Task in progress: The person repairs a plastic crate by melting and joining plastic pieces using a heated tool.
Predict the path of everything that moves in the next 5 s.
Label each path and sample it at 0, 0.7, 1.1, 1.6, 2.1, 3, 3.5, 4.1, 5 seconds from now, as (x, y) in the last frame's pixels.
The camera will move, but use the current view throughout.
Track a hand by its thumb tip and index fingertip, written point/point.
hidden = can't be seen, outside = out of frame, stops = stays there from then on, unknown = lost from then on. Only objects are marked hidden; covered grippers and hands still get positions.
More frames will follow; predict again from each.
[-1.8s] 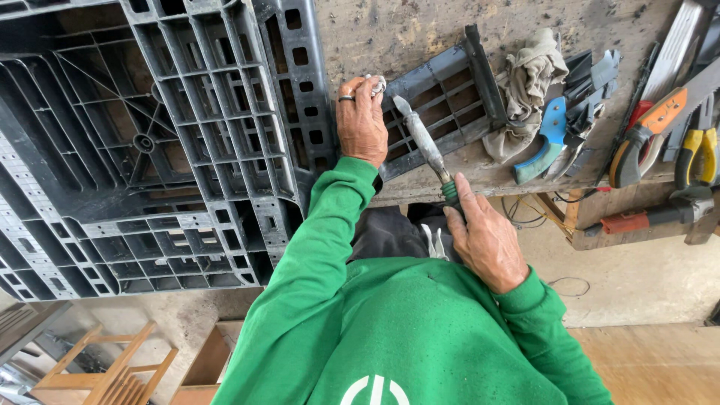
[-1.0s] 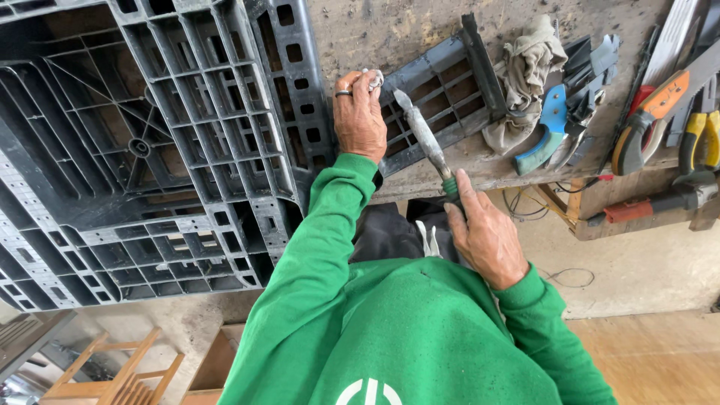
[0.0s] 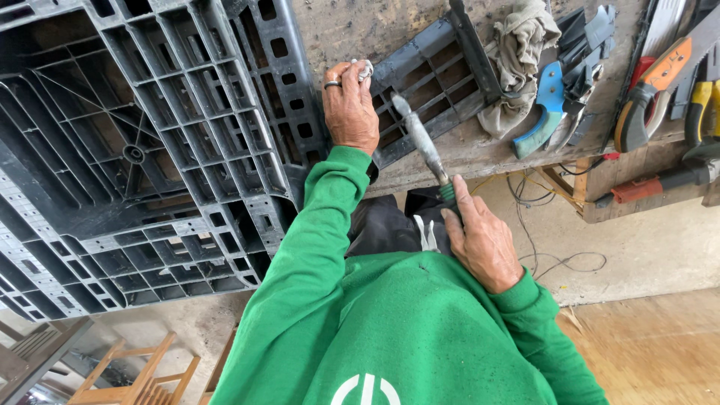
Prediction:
soldering iron with green and black handle: (439, 172) (441, 166) (443, 164) (462, 170) (452, 183) (455, 202) (460, 213) (459, 217) (472, 234)
small dark gray plastic grid piece: (428, 91) (428, 91) (428, 91) (428, 91) (428, 91) (428, 91) (428, 91) (428, 91) (418, 129)
small crumpled whitish rag: (364, 71) (365, 67) (366, 65) (402, 86) (396, 98) (393, 100) (388, 92) (404, 155) hidden
left hand: (367, 78)/(363, 64) (367, 77)/(363, 64) (369, 76)/(364, 63) (400, 92)/(403, 84) (393, 101)/(393, 91) (392, 108)/(391, 95) (385, 101)/(382, 91) (402, 175)/(403, 153) (413, 199)/(399, 187)
right hand: (445, 215)/(460, 172) (444, 211)/(463, 167) (445, 209)/(463, 165) (461, 213)/(481, 176) (455, 228)/(472, 188) (458, 244)/(474, 205) (466, 251)/(473, 220) (458, 256)/(470, 226) (468, 270)/(482, 241)

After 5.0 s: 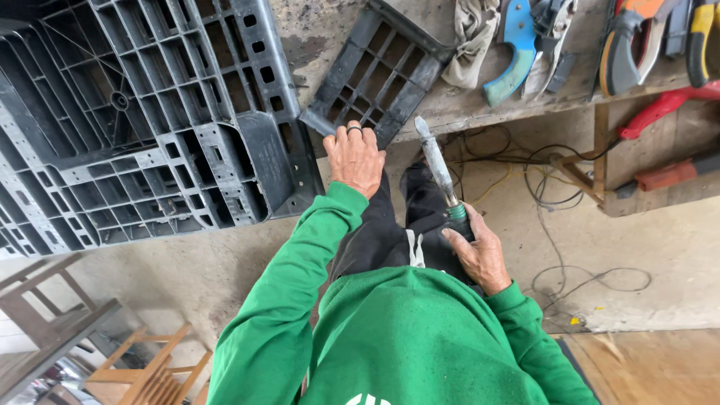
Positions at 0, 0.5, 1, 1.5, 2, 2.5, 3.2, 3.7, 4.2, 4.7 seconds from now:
soldering iron with green and black handle: (449, 194) (420, 207) (425, 199) (430, 195) (421, 199) stops
left hand: (383, 153)/(367, 138) (383, 156)/(369, 137) (383, 157)/(371, 137) (380, 155)/(371, 136) (381, 157)/(368, 136) (381, 157)/(368, 134) (380, 155)/(367, 133) (367, 153)/(360, 129) stops
right hand: (445, 232)/(462, 202) (417, 237)/(434, 213) (422, 227)/(439, 203) (428, 229)/(446, 199) (417, 228)/(434, 204) (412, 230)/(430, 207) (409, 229)/(424, 209) (411, 224)/(428, 202) (413, 223)/(429, 198) (414, 228)/(434, 201)

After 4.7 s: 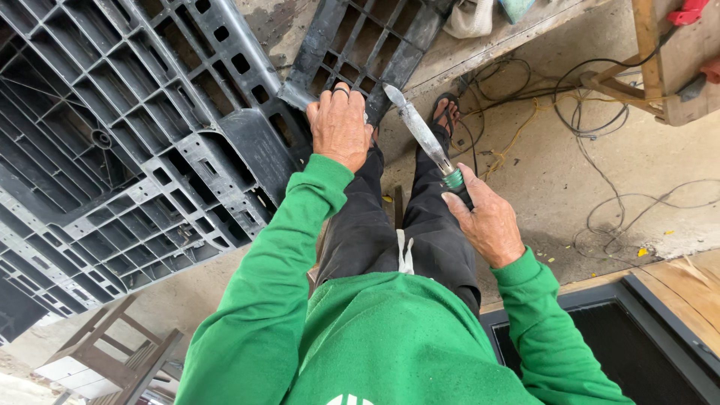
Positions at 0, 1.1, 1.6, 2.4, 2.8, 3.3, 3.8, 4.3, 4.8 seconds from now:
soldering iron with green and black handle: (443, 164) (426, 155) (412, 156) (406, 155) (407, 156) (416, 157) (402, 162) (387, 153) (395, 154)
small dark gray plastic grid piece: (368, 45) (361, 41) (374, 22) (370, 12) (372, 11) (372, 10) outside outside outside
small crumpled whitish rag: (366, 118) (358, 111) (365, 53) (370, 46) (373, 49) (369, 47) (366, 39) stops
left hand: (369, 127)/(360, 104) (366, 121)/(360, 97) (379, 56)/(384, 25) (381, 49)/(386, 24) (383, 49)/(388, 25) (380, 50)/(385, 26) (380, 45)/(383, 22) (376, 43)/(380, 22) (374, 42)/(378, 23)
right hand: (446, 198)/(461, 163) (425, 195)/(444, 160) (407, 191)/(427, 164) (396, 187)/(413, 163) (397, 188)/(413, 165) (407, 191)/(426, 166) (397, 202)/(406, 179) (377, 187)/(395, 163) (386, 187)/(400, 164)

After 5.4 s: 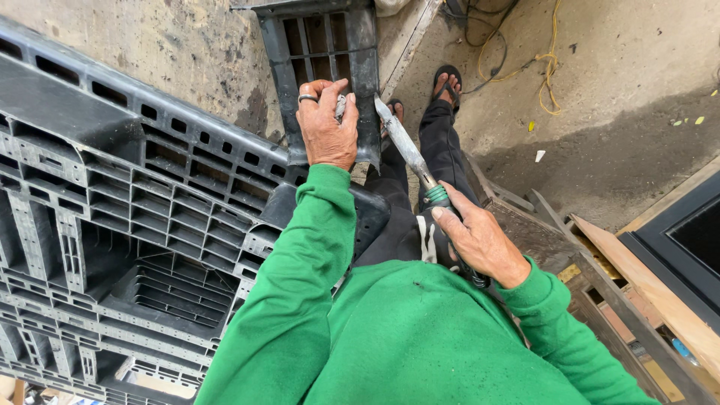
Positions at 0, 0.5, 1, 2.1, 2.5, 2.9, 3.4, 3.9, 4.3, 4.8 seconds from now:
soldering iron with green and black handle: (426, 179) (423, 188) (420, 180) (415, 189) (417, 189) (416, 184) (414, 184) (413, 188) (412, 191) (418, 185)
right hand: (437, 213)/(433, 184) (433, 224)/(431, 195) (425, 215)/(429, 187) (428, 217)/(416, 194) (426, 220)/(417, 197) (423, 220)/(417, 193) (421, 220)/(419, 190) (419, 223)/(414, 193) (417, 225)/(420, 194) (423, 222)/(430, 191)

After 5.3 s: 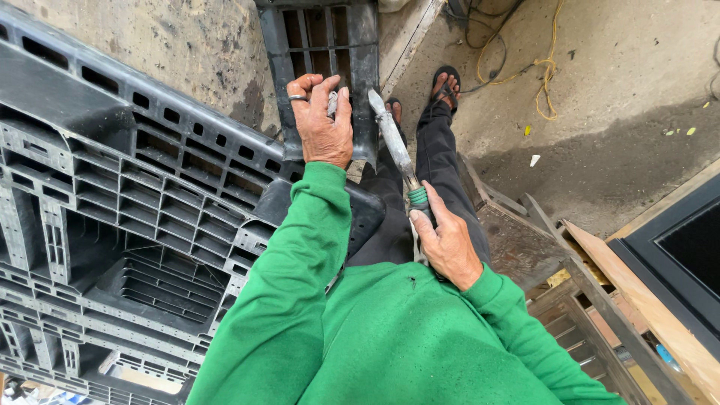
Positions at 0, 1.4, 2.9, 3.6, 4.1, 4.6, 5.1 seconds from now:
soldering iron with green and black handle: (411, 179) (410, 180) (425, 176) (473, 171) (473, 173) (430, 197) (427, 190)
small crumpled whitish rag: (332, 102) (329, 103) (314, 98) (377, 104) (389, 101) (333, 86) (330, 83)
left hand: (345, 92)/(338, 79) (342, 92)/(334, 79) (327, 83)/(315, 77) (376, 111)/(376, 102) (383, 105)/(382, 100) (354, 93)/(355, 67) (358, 94)/(355, 65)
right hand: (414, 214)/(423, 181) (416, 216)/(422, 181) (431, 211)/(442, 173) (469, 208)/(485, 176) (469, 211)/(484, 179) (437, 233)/(441, 202) (432, 226)/(438, 193)

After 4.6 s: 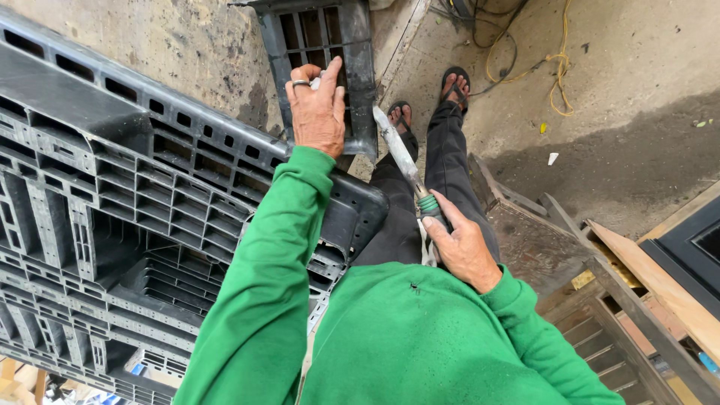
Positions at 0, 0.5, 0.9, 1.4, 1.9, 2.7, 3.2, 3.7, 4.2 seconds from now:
soldering iron with green and black handle: (419, 187) (414, 179) (412, 174) (435, 181) (452, 168) (422, 159) (428, 156) (430, 156) (461, 128)
small dark gray plastic grid piece: (318, 68) (317, 66) (315, 67) (317, 74) (313, 70) (274, 96) (271, 97) (252, 142) (296, 149)
small crumpled whitish rag: (317, 82) (314, 80) (314, 83) (318, 48) (304, 82) (275, 152) (273, 155) (274, 210) hidden
left hand: (339, 88)/(337, 62) (342, 89)/(337, 61) (341, 90)/(335, 65) (340, 49)/(311, 25) (264, 29)/(252, 19) (273, 147)/(250, 72) (270, 153)/(249, 78) (279, 198)/(256, 166) (310, 223)/(296, 211)
right hand: (426, 222)/(431, 191) (420, 215)/(427, 182) (415, 210)/(425, 178) (439, 219)/(439, 190) (454, 212)/(453, 179) (439, 188)/(424, 166) (450, 189)/(432, 166) (455, 187)/(440, 166) (486, 186)/(479, 147)

